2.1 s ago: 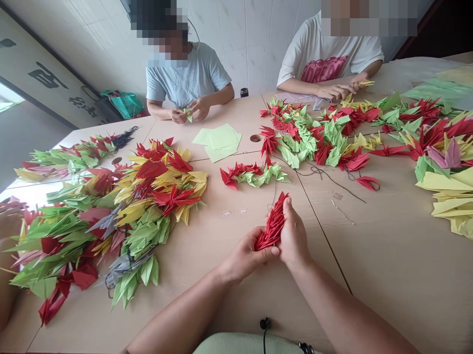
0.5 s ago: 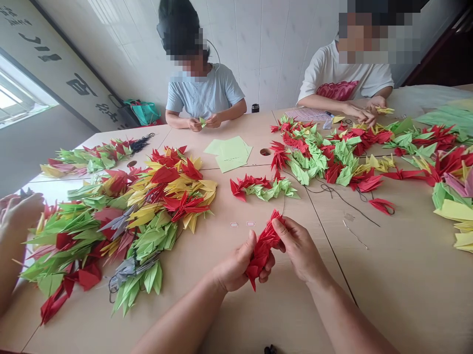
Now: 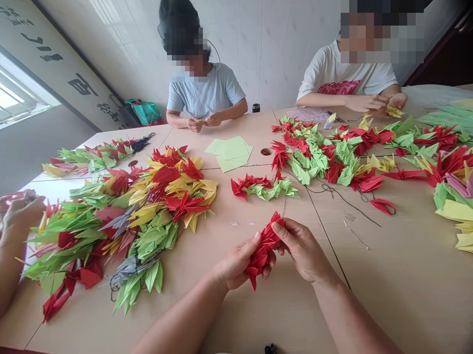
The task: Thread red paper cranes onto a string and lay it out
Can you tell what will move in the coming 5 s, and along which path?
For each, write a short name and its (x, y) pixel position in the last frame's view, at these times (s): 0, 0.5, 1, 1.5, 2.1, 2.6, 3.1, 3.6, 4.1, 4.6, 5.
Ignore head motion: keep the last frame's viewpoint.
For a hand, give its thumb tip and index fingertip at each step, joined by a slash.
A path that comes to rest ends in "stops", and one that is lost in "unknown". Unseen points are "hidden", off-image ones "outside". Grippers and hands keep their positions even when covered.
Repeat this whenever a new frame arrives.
string of red paper cranes: (265, 248) (265, 248) (265, 244) (265, 247) (275, 251) (273, 251) (272, 256) (267, 256) (265, 259) (267, 260) (262, 258)
left hand: (261, 231)/(278, 253) (262, 232)/(270, 249) (261, 231)/(270, 247) (262, 231)/(269, 247) (281, 259)/(273, 255) (276, 274)/(268, 234) (268, 267)/(268, 242) (252, 268)/(253, 239) (245, 262)/(249, 250) (247, 262)/(247, 259) (249, 262)/(253, 247)
right hand: (273, 224)/(273, 236) (276, 222)/(272, 229) (279, 220)/(271, 221) (278, 222)/(269, 218) (287, 246)/(284, 244) (290, 257)/(285, 242) (290, 258)/(283, 247) (295, 260)/(287, 250) (296, 264)/(289, 263) (287, 275)/(278, 254) (276, 271)/(264, 247)

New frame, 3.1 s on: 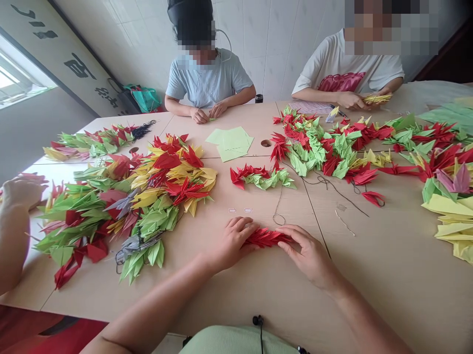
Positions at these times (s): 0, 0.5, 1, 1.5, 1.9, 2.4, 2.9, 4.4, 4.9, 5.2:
string of red paper cranes: (265, 238) (261, 238) (258, 240) (260, 242) (256, 239) (253, 238) (254, 238) (260, 239) (264, 238) (264, 237)
left hand: (261, 247)/(262, 226) (246, 248)/(248, 223) (240, 243)/(244, 232) (242, 242)/(242, 240) (244, 243)/(247, 230) (236, 254)/(249, 227) (243, 242)/(254, 234) (247, 244)/(255, 231) (250, 244)/(269, 235) (252, 245)/(269, 234)
right hand: (281, 240)/(275, 230) (286, 242)/(279, 233) (286, 245)/(280, 244) (277, 254)/(271, 236) (268, 252)/(258, 229) (270, 243)/(258, 232) (270, 242)/(260, 233) (285, 240)/(272, 233) stops

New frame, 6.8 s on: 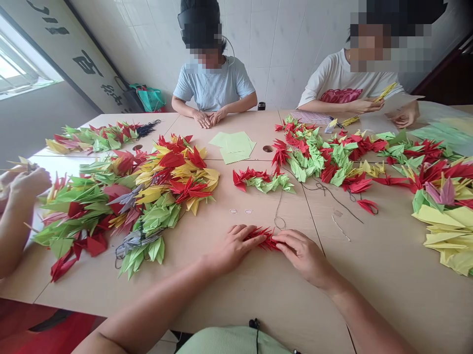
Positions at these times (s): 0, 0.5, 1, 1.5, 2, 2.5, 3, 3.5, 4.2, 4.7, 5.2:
left hand: (253, 246)/(269, 235) (255, 246)/(268, 235) (256, 247)/(269, 236) (257, 245)/(263, 229) (257, 241)/(262, 233) (252, 255)/(262, 228) (240, 243)/(250, 223) (250, 244)/(253, 237) (250, 241)/(259, 232) (263, 268)/(258, 227) (265, 271)/(259, 228)
right hand: (280, 242)/(272, 241) (280, 246)/(276, 245) (278, 242)/(271, 240) (268, 252)/(265, 229) (272, 243)/(263, 237) (270, 245)/(265, 237) (264, 251)/(262, 228) (260, 249)/(259, 234) (262, 237)/(259, 234) (259, 249)/(255, 224) (257, 258)/(254, 225)

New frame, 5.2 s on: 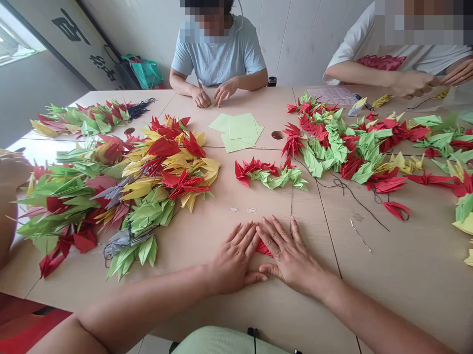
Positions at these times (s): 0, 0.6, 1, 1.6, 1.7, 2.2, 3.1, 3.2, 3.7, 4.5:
string of red paper cranes: (264, 246) (267, 250) (270, 254) (266, 252) (266, 251) (270, 250) (270, 248) (270, 247) stops
left hand: (267, 283)/(262, 232) (267, 280)/(264, 232) (267, 287)/(264, 234) (273, 297)/(272, 242) (273, 298)/(272, 242) (267, 285)/(268, 235) (223, 231)/(233, 220) (221, 233)/(234, 219) (232, 243)/(239, 234) (248, 253)/(251, 236)
right hand: (259, 265)/(257, 229) (262, 266)/(263, 233) (272, 275)/(275, 239) (269, 292)/(267, 251) (270, 291)/(267, 250) (272, 285)/(272, 248) (290, 260)/(286, 245) stops

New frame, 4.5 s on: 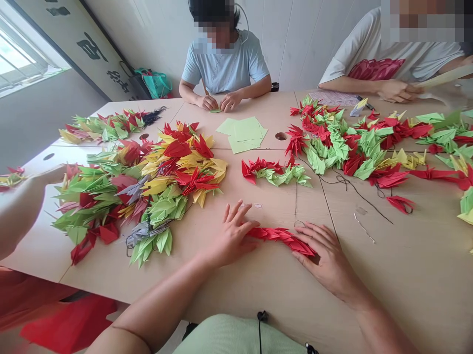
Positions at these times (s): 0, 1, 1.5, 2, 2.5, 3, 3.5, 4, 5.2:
string of red paper cranes: (278, 235) (277, 236) (277, 242) (276, 241) (276, 240) (278, 242) (282, 239) (282, 240) (266, 233)
left hand: (255, 242)/(258, 227) (253, 237)/(256, 229) (251, 235)/(259, 230) (249, 234)/(255, 227) (263, 238)/(265, 230) (277, 248)/(277, 239) (281, 243)/(283, 236) (290, 248)/(288, 238) (227, 217)/(237, 215)
right hand: (295, 249)/(292, 234) (295, 249)/(293, 236) (293, 253)/(293, 240) (301, 246)/(299, 249) (301, 247)/(298, 249) (302, 248)/(300, 249) (296, 254)/(299, 243) (301, 250)/(301, 249) (312, 244)/(309, 248)

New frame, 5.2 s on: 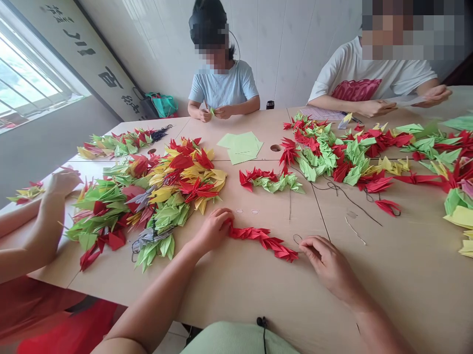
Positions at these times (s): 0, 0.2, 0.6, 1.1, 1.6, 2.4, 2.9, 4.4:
string of red paper cranes: (262, 237) (262, 237) (259, 236) (261, 235) (273, 235) (280, 221) (281, 223) (282, 230)
left hand: (226, 223)/(236, 221) (225, 218)/(230, 215) (224, 211)/(223, 207) (220, 213)/(221, 210) (220, 214)/(221, 211) (222, 212)/(222, 210) (222, 212)/(222, 209) (237, 224)/(240, 218)
right hand: (304, 246)/(303, 250) (302, 248)/(300, 245) (301, 250)/(301, 255) (316, 239)/(316, 243) (336, 235)/(336, 232) (363, 230)/(367, 227) (362, 230)/(369, 227) (316, 238)/(316, 230)

